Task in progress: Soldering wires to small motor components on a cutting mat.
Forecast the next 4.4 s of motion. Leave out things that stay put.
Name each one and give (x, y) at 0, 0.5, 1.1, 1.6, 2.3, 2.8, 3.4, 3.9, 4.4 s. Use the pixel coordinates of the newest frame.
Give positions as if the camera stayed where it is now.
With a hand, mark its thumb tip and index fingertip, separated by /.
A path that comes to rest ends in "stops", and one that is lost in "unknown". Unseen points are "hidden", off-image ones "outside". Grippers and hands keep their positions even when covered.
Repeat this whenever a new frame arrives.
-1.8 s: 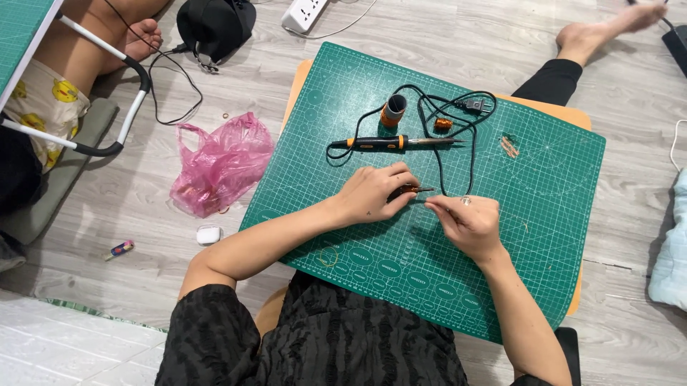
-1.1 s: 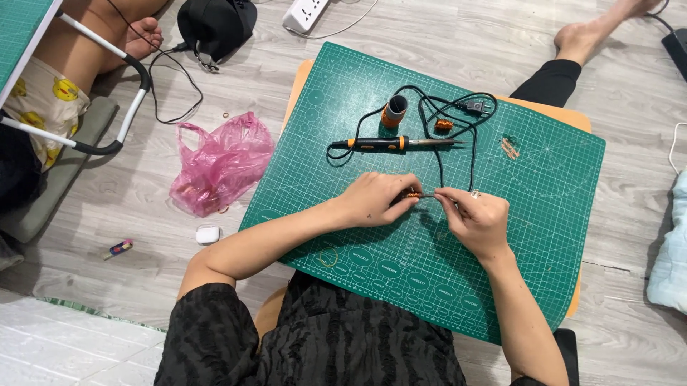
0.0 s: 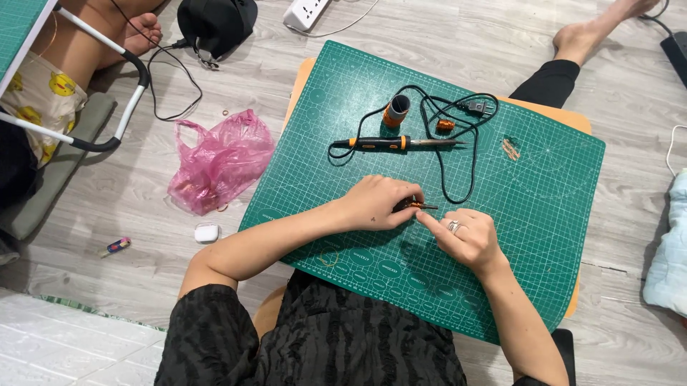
small motor rotor with copper windings: (412, 204) (405, 182) (406, 183) (410, 199) (413, 220) (412, 221) (410, 197) stops
left hand: (414, 210)/(418, 202) (412, 185)/(413, 177) (413, 187)/(414, 178) (419, 205)/(426, 200) (420, 227)/(422, 209) (417, 229)/(417, 225) (417, 203)/(416, 200) stops
right hand: (441, 218)/(419, 212) (443, 193)/(436, 180) (427, 206)/(416, 203) (435, 205)/(423, 202) (430, 210)/(429, 207) (433, 207)/(432, 208) (435, 209)/(438, 175) (436, 208)/(436, 188) (440, 203)/(450, 168)

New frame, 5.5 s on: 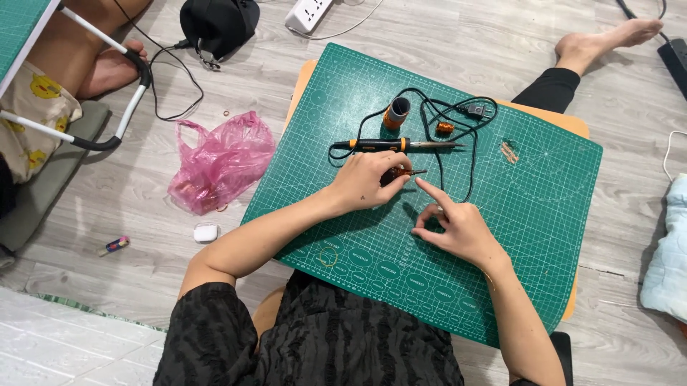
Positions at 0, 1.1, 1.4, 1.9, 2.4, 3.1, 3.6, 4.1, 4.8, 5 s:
small motor rotor with copper windings: (399, 173) (408, 193) (408, 189) (412, 202) (410, 216) (409, 188) (410, 213) (408, 217) (408, 210) (408, 199)
left hand: (406, 176)/(407, 170) (412, 194)/(417, 186) (411, 192)/(417, 185) (421, 209)/(427, 205) (416, 226)/(422, 207) (416, 191)/(419, 188) (420, 221)/(423, 216) (416, 223)/(421, 205) (419, 217)/(419, 213) (415, 207)/(417, 202)
right hand: (422, 228)/(416, 178) (429, 204)/(420, 199) (432, 205)/(421, 200) (431, 211)/(426, 201) (432, 202)/(431, 202) (436, 203)/(427, 203) (436, 207)/(431, 199) (430, 206)/(430, 202) (432, 200)/(434, 205) (435, 197)/(435, 200)

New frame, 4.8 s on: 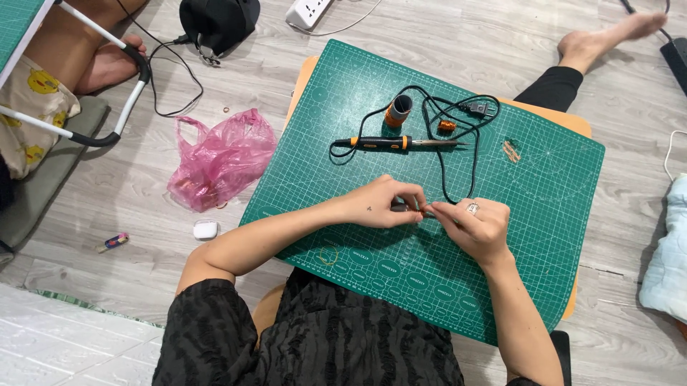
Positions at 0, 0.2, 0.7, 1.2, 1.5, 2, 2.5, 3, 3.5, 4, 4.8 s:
small motor rotor with copper windings: (409, 209) (409, 199) (411, 197) (410, 198) (411, 199) (415, 222) (414, 216) (408, 187) (405, 182) (412, 219) (410, 186)
left hand: (420, 216)/(420, 212) (416, 206)/(418, 202) (422, 202)/(427, 197) (422, 204)/(429, 199) (425, 205)/(431, 200) (422, 231)/(426, 227) (422, 226)/(427, 218) (415, 192)/(418, 186) (418, 187)/(424, 180) (417, 229)/(421, 209) (419, 191)/(423, 187)
right hand: (433, 199)/(435, 205) (436, 197)/(437, 199) (435, 207)/(427, 203) (441, 210)/(433, 208) (428, 217)/(423, 211) (438, 205)/(439, 200) (435, 203)/(434, 207) (433, 205)/(428, 208) (432, 206)/(423, 204) (439, 201)/(439, 200) (430, 204)/(427, 205)

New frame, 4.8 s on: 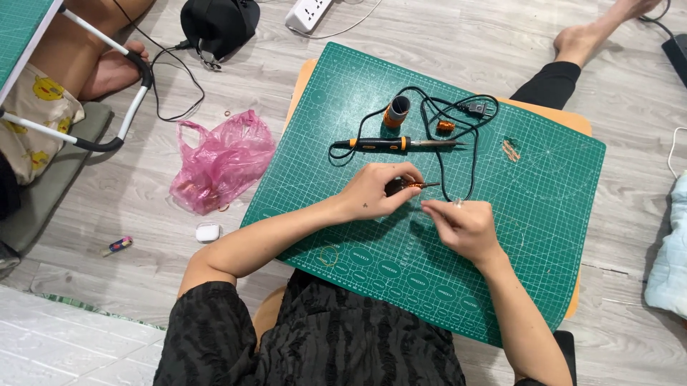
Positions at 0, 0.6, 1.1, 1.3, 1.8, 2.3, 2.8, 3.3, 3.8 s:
small motor rotor with copper windings: (408, 186) (411, 216) (410, 212) (409, 199) (409, 202) (409, 215) (406, 187) (411, 209) (410, 215)
left hand: (418, 190)/(421, 186) (418, 225)/(425, 219) (418, 220)/(422, 213) (417, 206)/(420, 199) (421, 212)/(426, 208) (419, 224)/(424, 209) (414, 192)/(415, 185) (421, 216)/(424, 212) (416, 223)/(425, 203)

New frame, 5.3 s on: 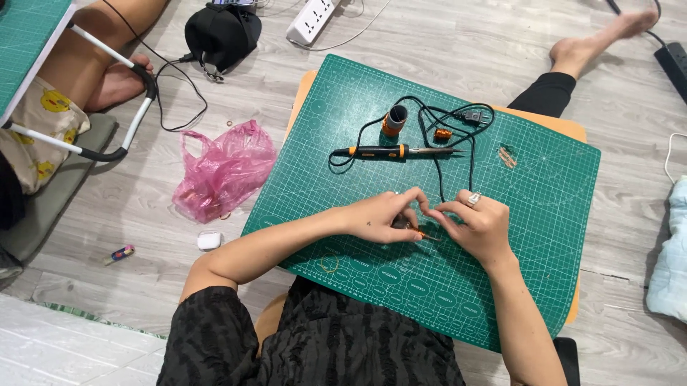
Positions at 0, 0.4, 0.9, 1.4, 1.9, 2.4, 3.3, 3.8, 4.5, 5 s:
small motor rotor with copper windings: (412, 228) (410, 225) (408, 204) (404, 184) (414, 232) (411, 223) (410, 213) (411, 229) (411, 229) (409, 220)
left hand: (416, 238)/(422, 214) (417, 235)/(420, 224) (415, 212)/(414, 205) (412, 184)/(414, 178) (420, 239)/(420, 224) (421, 231)/(421, 223) (420, 221)/(424, 216) (417, 237)/(421, 211) (417, 239)/(418, 232) (418, 229)/(417, 223)
right hand: (432, 205)/(442, 211) (433, 208)/(445, 214) (438, 204)/(448, 213) (435, 207)/(425, 214) (436, 210)/(439, 207) (435, 206)/(451, 216) (439, 205)/(427, 206) (430, 204)/(436, 208) (427, 210)/(436, 214) (430, 209)/(437, 214)

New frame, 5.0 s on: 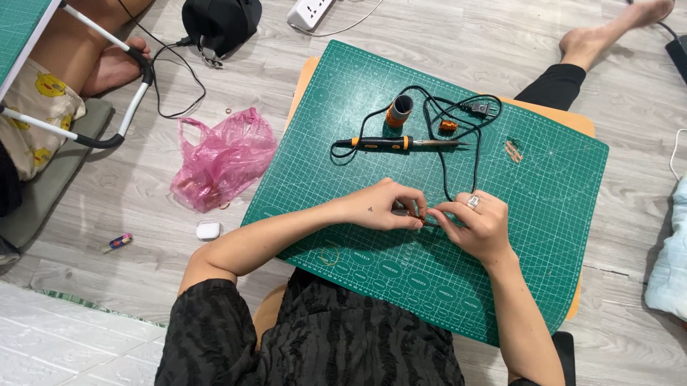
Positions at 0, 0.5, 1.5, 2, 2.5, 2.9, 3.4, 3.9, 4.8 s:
small motor rotor with copper windings: (411, 216) (409, 191) (409, 197) (409, 190) (410, 198) (412, 212) (412, 236) (414, 235) (406, 191)
left hand: (420, 225)/(419, 218) (419, 196)/(418, 190) (423, 201)/(425, 196) (420, 193)/(426, 186) (422, 204)/(430, 194) (423, 222)/(430, 217) (417, 245)/(425, 222) (422, 247)/(430, 237) (417, 198)/(421, 192)
right hand: (433, 205)/(440, 210) (431, 206)/(430, 210) (431, 213)/(417, 210) (427, 211)/(415, 210) (425, 212)/(413, 214) (435, 209)/(426, 206) (440, 196)/(440, 200) (444, 199)/(443, 200) (448, 189)/(435, 188)

